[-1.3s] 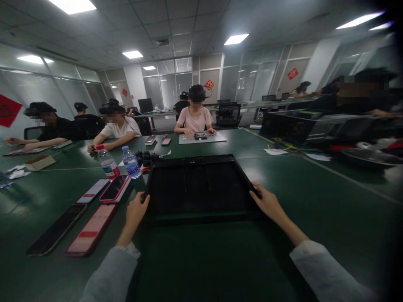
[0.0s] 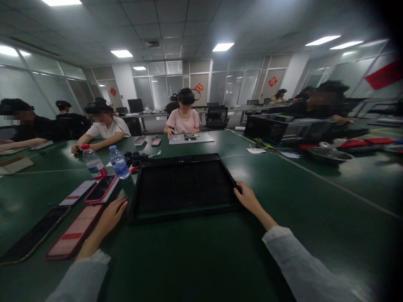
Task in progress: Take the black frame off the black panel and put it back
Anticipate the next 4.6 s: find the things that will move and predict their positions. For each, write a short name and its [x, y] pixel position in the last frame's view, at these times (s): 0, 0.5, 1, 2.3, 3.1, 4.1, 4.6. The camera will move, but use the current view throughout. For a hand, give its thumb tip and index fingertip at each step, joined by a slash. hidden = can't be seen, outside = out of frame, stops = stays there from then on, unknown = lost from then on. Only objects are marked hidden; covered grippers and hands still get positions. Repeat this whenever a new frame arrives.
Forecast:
black rectangular frame: [183, 185] [183, 185] [185, 184] [185, 182] [184, 184] [184, 185] [187, 192]
black plastic panel: [183, 186] [183, 186] [183, 186] [183, 186] [183, 186] [184, 186] [186, 193]
left hand: [126, 202]/[128, 199] [117, 205]/[120, 203] [134, 185]/[135, 188] [141, 188]/[137, 185] [139, 193]/[135, 190] [139, 191]/[137, 187] [138, 194]/[133, 195]

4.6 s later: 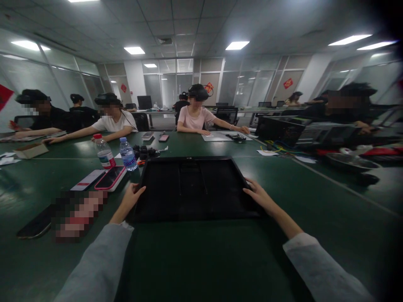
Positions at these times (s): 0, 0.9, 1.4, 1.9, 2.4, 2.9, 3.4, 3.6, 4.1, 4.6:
black rectangular frame: [195, 188] [285, 170] [259, 168] [234, 166] [208, 164] [188, 182] [190, 185] [189, 184] [189, 186] [192, 173]
black plastic panel: [195, 189] [285, 173] [295, 174] [312, 176] stops
left hand: [146, 185]/[140, 186] [145, 184]/[144, 192] [145, 184]/[146, 192] [144, 184]/[146, 191] [139, 180]/[130, 173] [142, 188]/[142, 188] [143, 190]/[143, 188] [143, 190]/[143, 187] [143, 190]/[143, 187] [143, 183]/[142, 176]
right hand: [243, 188]/[242, 179] [315, 188]/[337, 183] unknown

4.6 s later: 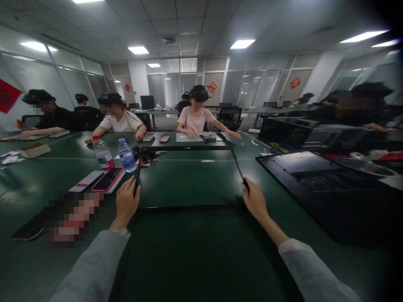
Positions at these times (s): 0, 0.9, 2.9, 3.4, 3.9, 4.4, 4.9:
black rectangular frame: [190, 177] [188, 183] [188, 163] [187, 181] [189, 188] [188, 198] [188, 199]
black plastic panel: [324, 185] [324, 185] [220, 211] [207, 251] outside stops
left hand: [139, 187]/[139, 179] [139, 190]/[141, 186] [144, 203]/[142, 198] [139, 222]/[137, 215] [144, 230]/[142, 223] [146, 236]/[144, 228] [143, 230]/[140, 221]
right hand: [244, 187]/[242, 178] [241, 188]/[238, 180] [260, 211]/[261, 192] unknown

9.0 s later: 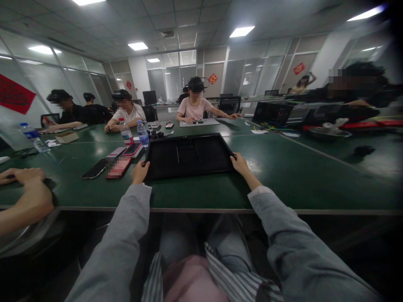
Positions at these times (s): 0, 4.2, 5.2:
left hand: [148, 162]/[145, 162] [142, 139]/[138, 136] [144, 158]/[145, 161]
right hand: [232, 157]/[232, 154] [248, 121]/[245, 112] unknown

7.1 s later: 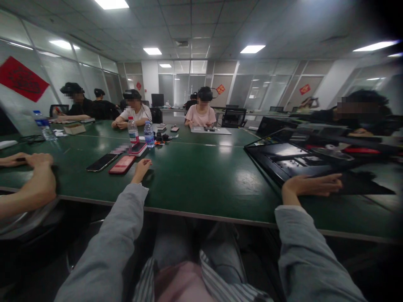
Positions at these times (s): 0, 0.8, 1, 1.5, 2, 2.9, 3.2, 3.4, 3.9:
black rectangular frame: [293, 155] [198, 148] [194, 155] [193, 164] [192, 166] [192, 165] [194, 158] [194, 150] [193, 157]
left hand: [151, 161]/[150, 162] [155, 157]/[147, 151] [153, 161]/[153, 158] [154, 167]/[152, 165] [154, 168]/[150, 164] [154, 167]/[151, 166] [153, 163]/[152, 161] [152, 158]/[148, 154] [153, 162]/[151, 159]
right hand: [307, 176]/[340, 167] [245, 158]/[250, 151] [237, 164]/[241, 160] [235, 170]/[233, 165] [235, 172]/[235, 168] [235, 171]/[235, 168] [238, 166]/[237, 162] [240, 162]/[241, 159] [237, 165]/[238, 164]

